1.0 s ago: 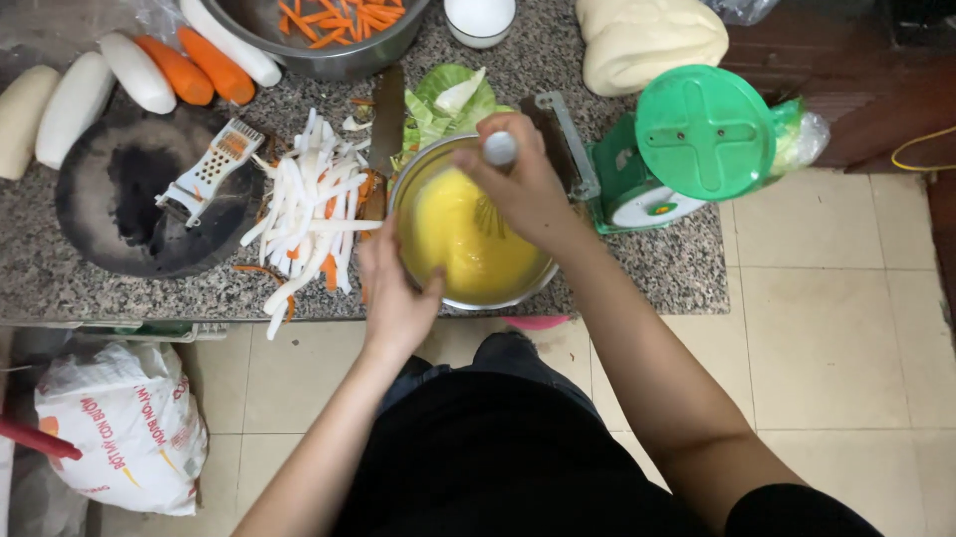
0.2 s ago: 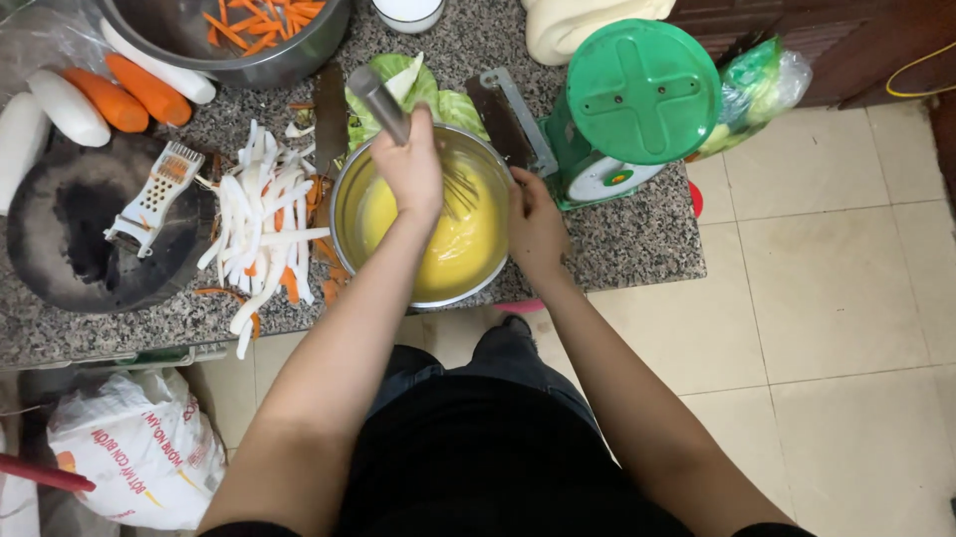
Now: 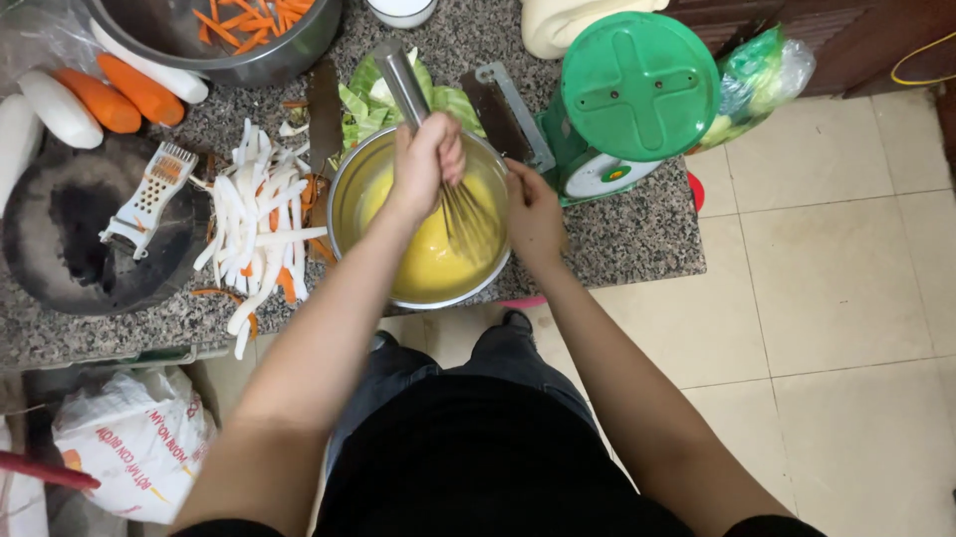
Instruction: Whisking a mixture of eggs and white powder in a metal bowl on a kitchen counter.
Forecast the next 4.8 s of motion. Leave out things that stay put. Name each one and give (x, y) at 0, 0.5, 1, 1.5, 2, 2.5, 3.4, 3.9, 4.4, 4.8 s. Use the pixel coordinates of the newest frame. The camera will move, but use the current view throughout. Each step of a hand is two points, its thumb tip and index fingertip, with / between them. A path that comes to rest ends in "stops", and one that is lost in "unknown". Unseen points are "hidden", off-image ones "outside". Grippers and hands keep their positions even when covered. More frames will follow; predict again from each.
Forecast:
metal wire whisk: (438, 161) (362, 189) (341, 194) (322, 177) (367, 160) (368, 190) (474, 205) (458, 120) (448, 98) (427, 153)
metal bowl of yellow egg mixture: (421, 218) (404, 201) (410, 219) (395, 213) (386, 208) (406, 205) (414, 213) (427, 220) (423, 214) (416, 211)
left hand: (452, 114)/(442, 149) (369, 159)/(374, 182) (356, 171)/(354, 174) (330, 140)/(312, 137) (374, 136)/(371, 155) (370, 159)/(372, 197) (320, 179)/(309, 148) (331, 221)/(330, 205) (325, 209)/(329, 198) (316, 211)/(321, 198)
right hand: (510, 177)/(503, 164) (498, 187)/(495, 172) (498, 197)/(495, 178) (481, 207)/(479, 186) (477, 224)/(479, 202) (502, 215)/(505, 190) (481, 128)/(487, 149) (516, 25)/(510, 63) (467, 8)/(478, 33) (414, 70)/(429, 77)

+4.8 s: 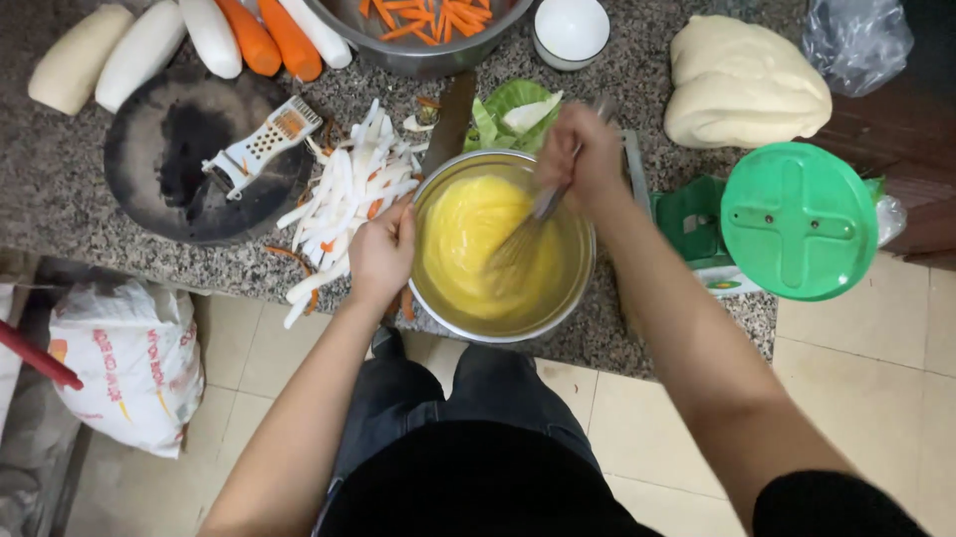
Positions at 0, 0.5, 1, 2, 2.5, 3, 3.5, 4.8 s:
metal wire whisk: (544, 206) (534, 202) (526, 194) (522, 151) (542, 132) (554, 128) (555, 148) (547, 171)
left hand: (407, 214)/(412, 201) (405, 214)/(405, 202) (405, 216)/(410, 205) (409, 211)/(414, 194) (415, 213)/(420, 199) (413, 220)/(425, 227) (400, 269)/(407, 270) (389, 223)/(403, 213)
right hand: (564, 125)/(577, 138) (559, 117)/(578, 143) (546, 101)/(571, 134) (568, 64)/(566, 86) (585, 36)/(587, 68) (569, 44)/(563, 64) (598, 70)/(608, 106) (564, 85)/(574, 93)

